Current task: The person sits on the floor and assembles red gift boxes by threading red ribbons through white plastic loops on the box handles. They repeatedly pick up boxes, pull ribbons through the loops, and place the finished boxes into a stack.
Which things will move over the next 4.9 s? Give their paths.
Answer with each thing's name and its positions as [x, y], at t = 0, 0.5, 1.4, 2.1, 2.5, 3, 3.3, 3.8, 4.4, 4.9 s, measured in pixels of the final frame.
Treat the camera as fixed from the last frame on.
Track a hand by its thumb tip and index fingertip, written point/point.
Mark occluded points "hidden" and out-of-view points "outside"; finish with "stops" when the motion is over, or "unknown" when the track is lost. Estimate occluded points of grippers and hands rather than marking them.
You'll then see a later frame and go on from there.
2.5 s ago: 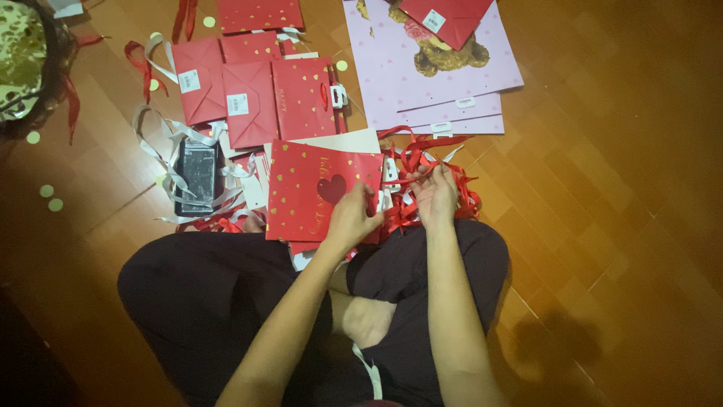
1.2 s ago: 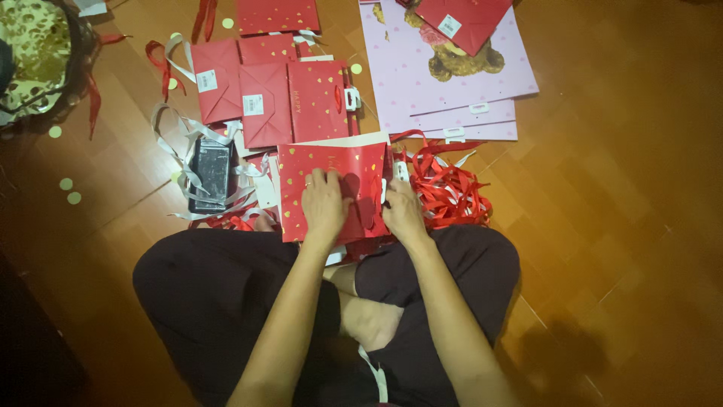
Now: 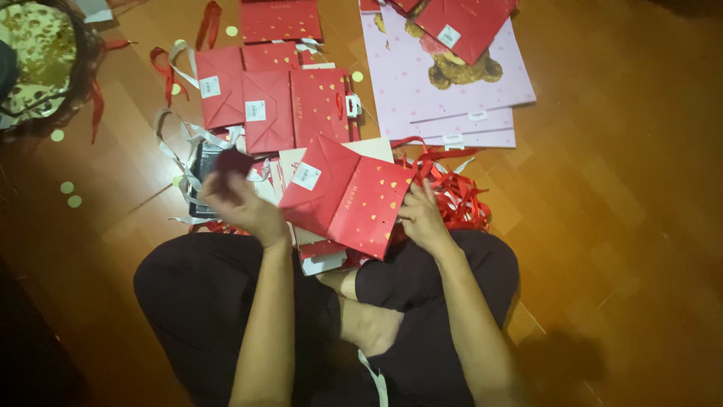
dark red heart tag: [234, 166] [359, 188] [355, 181] stops
red ribbon: hidden hidden hidden [413, 143] [379, 228] [374, 231] [373, 230] [372, 228] [366, 196] [348, 184]
left hand: [236, 174]/[225, 170] [350, 188]/[350, 175] [395, 237]/[384, 209] [370, 208]/[369, 206] [365, 204]/[365, 203] [363, 197]/[362, 195] [364, 197]/[361, 196] [366, 219]/[366, 213] [343, 187]/[347, 186] [312, 173]/[316, 169]
right hand: [405, 215]/[386, 215] [447, 185]/[436, 176] [414, 157]/[416, 152] [427, 167]/[425, 156] [380, 211]/[378, 202] [375, 218]/[376, 216] [375, 217]/[375, 214] [377, 218]/[378, 216] [375, 215]/[379, 202] [378, 214]/[378, 196]

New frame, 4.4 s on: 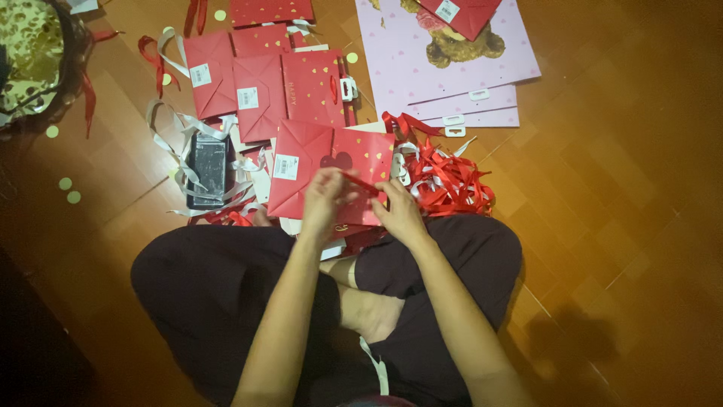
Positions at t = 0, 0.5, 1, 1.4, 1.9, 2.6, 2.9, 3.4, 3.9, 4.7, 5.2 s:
red ribbon: [360, 183] [340, 171] [341, 173] [368, 197] [379, 192] [373, 197] [371, 197] [367, 197] [368, 195] [418, 173] [378, 188]
left hand: [336, 174]/[340, 173] [302, 161]/[306, 156] [296, 160]/[296, 163] [362, 169]/[354, 168] [359, 163]/[356, 154] [371, 177]/[367, 175] [369, 180]/[366, 179] [358, 165]/[364, 169] [358, 181]/[363, 179] [385, 219]/[367, 195] [373, 204]/[361, 185]
right hand: [371, 202]/[374, 189] [373, 202]/[373, 182] [380, 189]/[380, 195] [367, 199]/[377, 198] [368, 205]/[378, 181] [382, 192]/[389, 168] [383, 199]/[383, 173] [390, 185]/[389, 178] [410, 174]/[411, 172] [447, 164]/[444, 161] [393, 203]/[385, 200]

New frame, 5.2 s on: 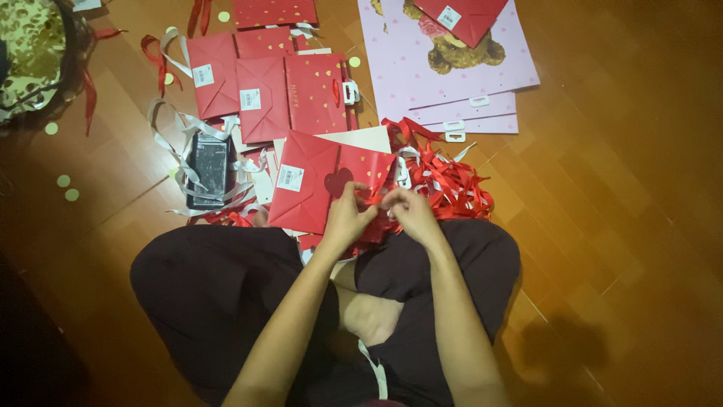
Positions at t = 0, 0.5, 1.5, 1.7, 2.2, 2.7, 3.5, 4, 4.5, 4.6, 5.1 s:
red gift bag with gold hearts: [332, 187] [332, 187] [356, 206] [356, 202] [353, 197] [380, 194] [282, 93] stops
dark red heart tag: [338, 182] [338, 182] [343, 195] [343, 196] [336, 196] [327, 199] [327, 191] [359, 197] [362, 208] stops
red ribbon: [378, 192] [379, 181] [406, 208] [406, 206] [396, 201] [412, 192] [326, 84] stops
left hand: [373, 208]/[362, 188] [370, 203]/[362, 180] [382, 211]/[369, 193] [349, 205]/[331, 179] [354, 215]/[335, 182] [358, 209]/[331, 185] [343, 189]/[334, 181] [363, 204]/[362, 185] [367, 208]/[370, 197] stops
right hand: [394, 207]/[385, 204] [383, 211]/[397, 169] [388, 197]/[382, 192] [404, 204]/[402, 196] [391, 205]/[394, 206] [406, 198]/[405, 195] [401, 109]/[398, 100] [422, 164]/[424, 163] [417, 206]/[414, 204] [411, 222]/[407, 218] [397, 227]/[396, 223]

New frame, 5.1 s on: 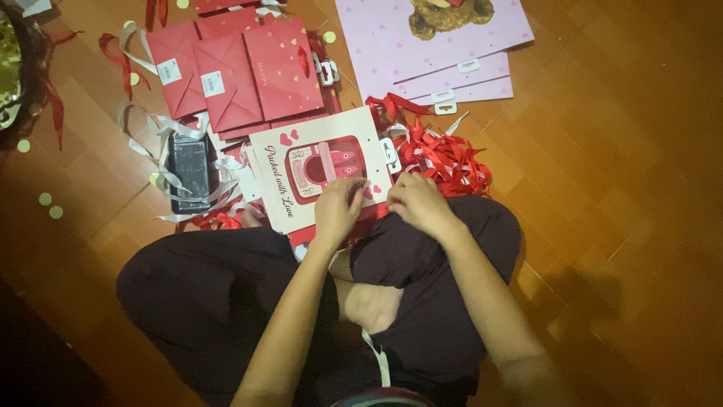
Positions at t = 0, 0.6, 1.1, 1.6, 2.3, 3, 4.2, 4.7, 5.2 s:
dark red heart tag: [354, 194] [350, 185] [350, 196] [344, 200] [329, 203] stops
red ribbon: hidden hidden [398, 168] [382, 182] hidden hidden [357, 168] [334, 147] [325, 159]
left hand: [361, 190]/[361, 180] [358, 191]/[349, 165] [355, 185]/[353, 175] [356, 186]/[352, 173] [351, 182]/[353, 173] [355, 176]/[351, 167] [349, 170]/[347, 167] [296, 135]/[301, 133] [279, 140]/[291, 134]
right hand: [392, 207]/[391, 203] [405, 144]/[408, 145] [394, 152]/[397, 154] [381, 163]/[382, 164] [381, 174]/[378, 168] [379, 175]/[375, 168] [362, 181]/[359, 166] [370, 180]/[363, 167] [368, 175]/[369, 174]

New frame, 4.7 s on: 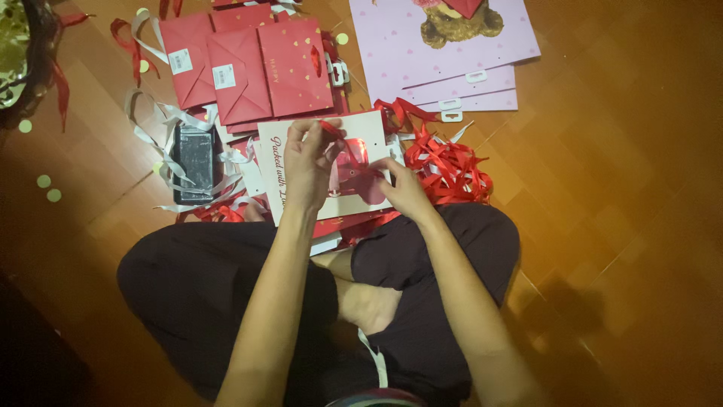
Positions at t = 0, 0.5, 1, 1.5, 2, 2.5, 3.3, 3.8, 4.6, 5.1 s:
cream 'Packed with Love' gift bag: [324, 167] [327, 167] [328, 169] [329, 171] [328, 174] [321, 175] [322, 181] [324, 187] stops
red ribbon: [345, 145] [334, 156] [338, 159] [342, 163] [367, 169] [360, 180] [361, 213] [364, 218] [408, 154] [407, 155]
left hand: [310, 130]/[314, 128] [289, 135]/[301, 129] [290, 134]/[300, 130] [291, 137]/[295, 133] [384, 158]/[379, 157] [355, 140]/[353, 141] [364, 165]/[362, 161] [372, 174]/[365, 169] [363, 163]/[363, 172] [390, 208]/[371, 168]
right hand: [377, 180]/[372, 166] [376, 174]/[376, 174] [375, 175]/[379, 182] [378, 168]/[385, 173] [375, 189]/[378, 161] [372, 208]/[372, 152] [379, 176]/[375, 157] [378, 177]/[377, 174] [429, 146]/[425, 144] [439, 142]/[432, 140]

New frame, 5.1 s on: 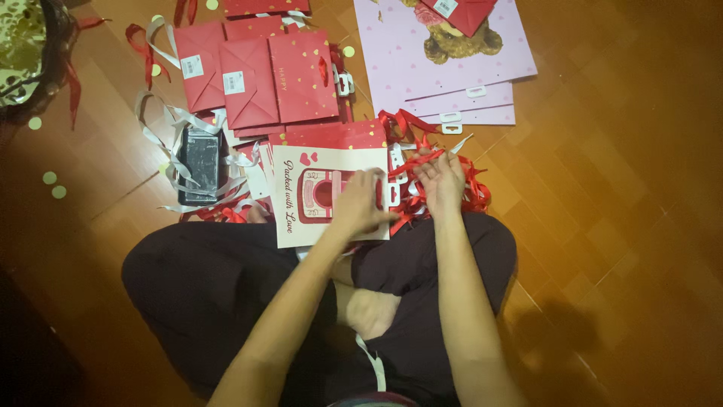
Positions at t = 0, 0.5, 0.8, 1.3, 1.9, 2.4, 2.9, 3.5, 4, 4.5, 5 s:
cream 'Packed with Love' gift bag: [331, 196] [327, 190] [323, 188] [370, 183] [363, 185] [315, 186] [312, 182] [329, 169] stops
red ribbon: [413, 164] [392, 200] [375, 194] hidden hidden hidden hidden hidden hidden hidden hidden
red ribbon: hidden hidden hidden hidden hidden hidden [426, 149] [398, 198] [377, 195] stops
left hand: [395, 216]/[378, 175] [372, 198]/[366, 179] [365, 200]/[360, 170] [358, 218]/[366, 178] [323, 179]/[330, 160] [378, 202]/[366, 180] [375, 214]/[365, 191] [362, 192]/[361, 181] [363, 190]/[364, 181] stops
right hand: [445, 152]/[438, 150] [410, 166]/[405, 165] [373, 211]/[368, 185] [368, 215]/[363, 201] [381, 219]/[384, 214] [380, 163]/[373, 157] [422, 155]/[432, 147] [396, 163]/[402, 164] [376, 187]/[376, 183] stops

